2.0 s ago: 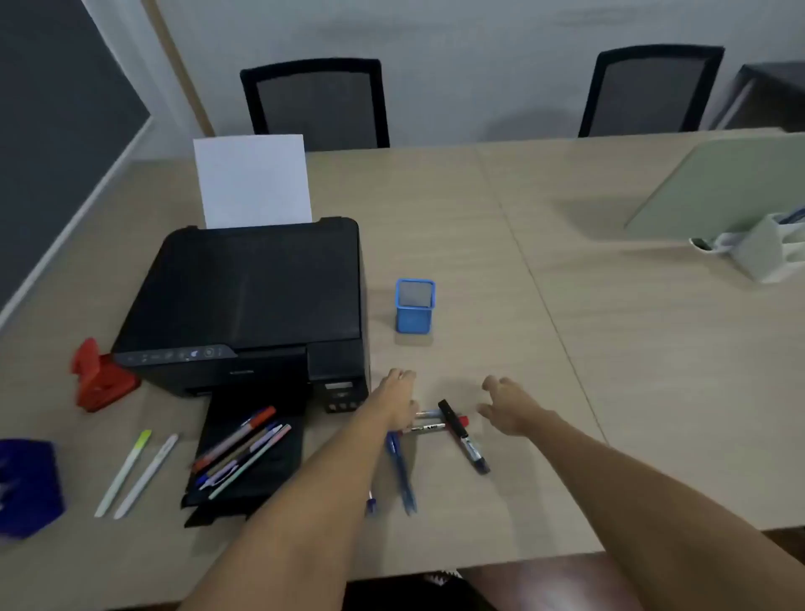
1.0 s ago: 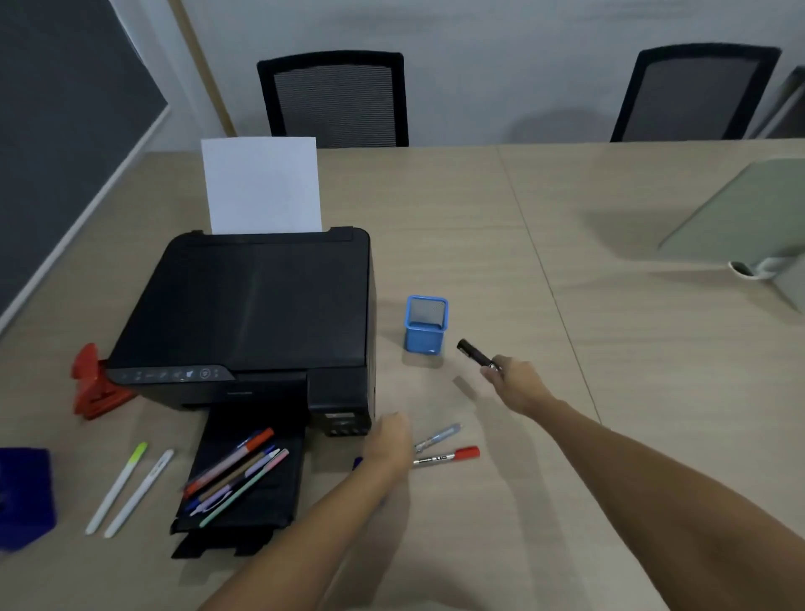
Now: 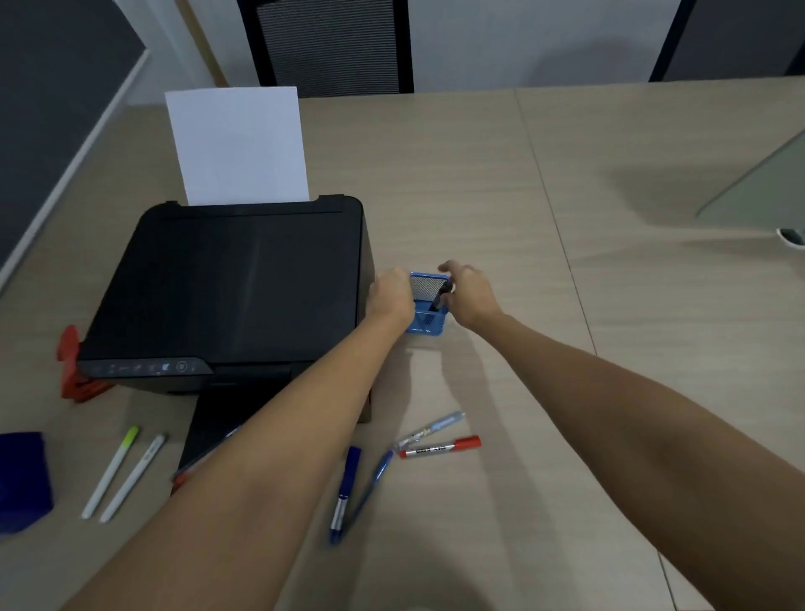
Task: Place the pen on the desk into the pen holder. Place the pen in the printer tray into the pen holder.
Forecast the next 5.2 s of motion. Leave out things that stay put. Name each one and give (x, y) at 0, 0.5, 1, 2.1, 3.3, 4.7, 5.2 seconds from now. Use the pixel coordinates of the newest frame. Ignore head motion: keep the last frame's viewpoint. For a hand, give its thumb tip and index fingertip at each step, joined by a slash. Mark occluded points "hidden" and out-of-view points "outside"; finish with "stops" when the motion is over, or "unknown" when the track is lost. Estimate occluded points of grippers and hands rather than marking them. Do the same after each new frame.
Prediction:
slim red marker: (440, 447) (426, 451) (482, 302) (420, 284) stops
blue ballpoint pen: (369, 491) (389, 457) (415, 370) (414, 286) hidden hidden hidden
dark blue marker: (345, 494) (345, 494) (345, 494) (350, 468) (421, 299) stops
pale blue pen: (430, 430) (430, 430) (430, 430) (418, 456) (441, 290) hidden hidden
red marker and blue pen bunch: (214, 455) (214, 455) (214, 455) (214, 455) (214, 455) (214, 455) (204, 432)
bunch of pastel pens: (228, 482) (228, 482) (228, 482) (228, 482) hidden (207, 482) (221, 481)
left hand: (402, 297)/(403, 288) (380, 463)/(381, 461) (408, 339)/(407, 346) (356, 482)/(335, 460) (396, 276)/(398, 252) (172, 450)/(188, 437) (182, 449)/(178, 445)
right hand: (450, 296)/(444, 272) (448, 448)/(442, 433) (474, 307)/(488, 297) (434, 437)/(434, 429) (461, 268)/(446, 256) (254, 500)/(226, 478) (247, 490)/(226, 468)

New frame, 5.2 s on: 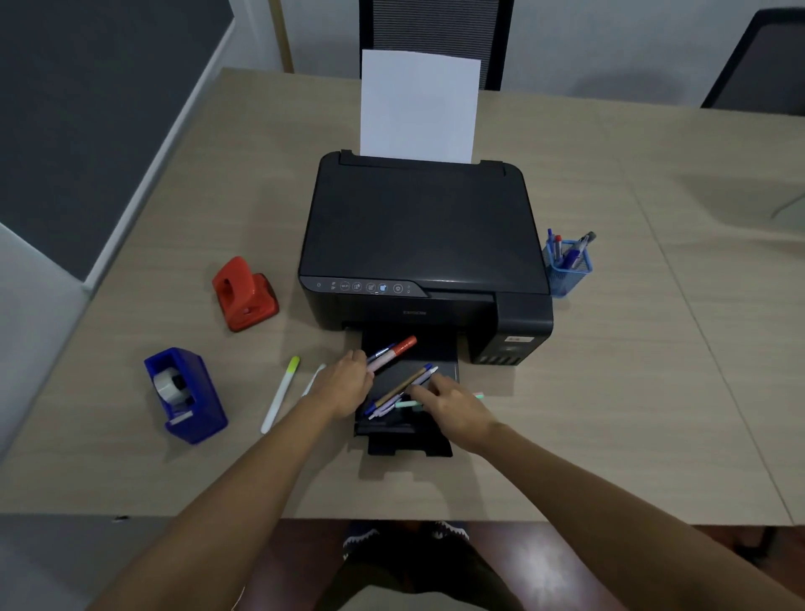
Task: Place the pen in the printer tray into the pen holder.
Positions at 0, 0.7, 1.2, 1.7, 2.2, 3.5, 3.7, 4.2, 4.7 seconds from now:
red marker and blue pen bunch: (389, 355) (396, 267) (558, 200) (561, 218) (576, 247) stops
bunch of pastel pens: (409, 398) (490, 288) (679, 231) (609, 219) (582, 234) hidden hidden hidden hidden
tan pen with blue cap: (398, 389) (398, 389) hidden hidden hidden (382, 394) (393, 395) (400, 346) (612, 233)
pair of white pens: (291, 393) (291, 393) (291, 393) (291, 393) (291, 393) (291, 393) (296, 395) (321, 383) (377, 259)
left hand: (370, 369)/(358, 367) (386, 278)/(399, 300) (573, 208)/(575, 207) (572, 223)/(570, 226) (574, 239)/(580, 237) (279, 371)/(276, 370) (280, 397)/(277, 386) (307, 395)/(302, 382) (407, 258)/(404, 270)
right hand: (433, 407)/(411, 388) (483, 302)/(476, 310) (672, 223)/(652, 231) (604, 222)/(597, 234) (608, 239)/(594, 239) (397, 377)/(379, 362) (424, 392)/(404, 374) (412, 367)/(408, 359) (611, 222)/(600, 237)

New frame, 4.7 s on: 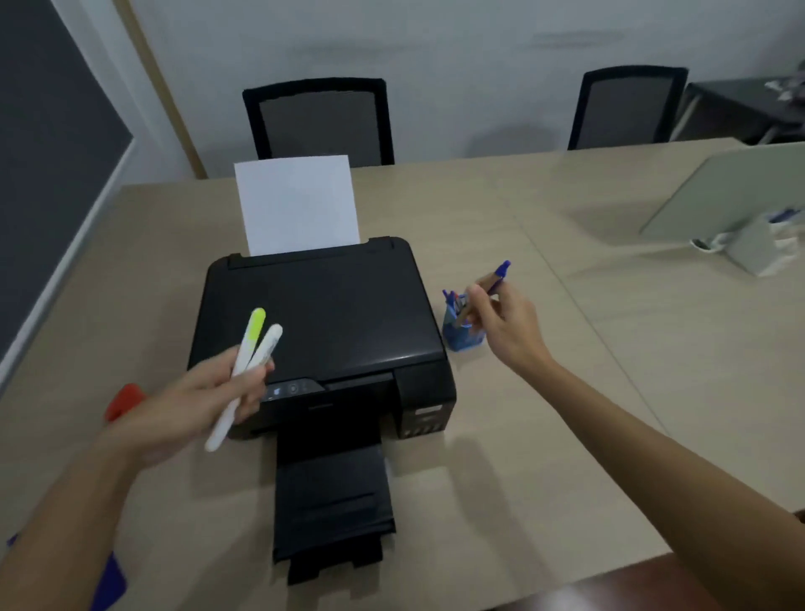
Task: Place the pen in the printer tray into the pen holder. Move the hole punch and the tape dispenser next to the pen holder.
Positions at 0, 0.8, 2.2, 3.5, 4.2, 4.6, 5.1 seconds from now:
pair of white pens: (244, 375) (455, 293) (479, 310) stops
red hole punch: (125, 403) (125, 403) (125, 403) (136, 421) (94, 285) (412, 203) (543, 293)
blue tape dispenser: (103, 582) hidden hidden (116, 551) outside (375, 285) (484, 374)
left hand: (271, 370)/(277, 379) (473, 297)/(473, 289) (437, 273)/(465, 298) (85, 523)/(37, 534) outside (392, 250)/(367, 241) (516, 342)/(492, 335)
right hand: (474, 286)/(469, 301) (503, 296)/(504, 296) (509, 286)/(501, 307) (121, 410)/(148, 403) (84, 273)/(103, 268) (426, 191)/(432, 191) (555, 286)/(561, 287)

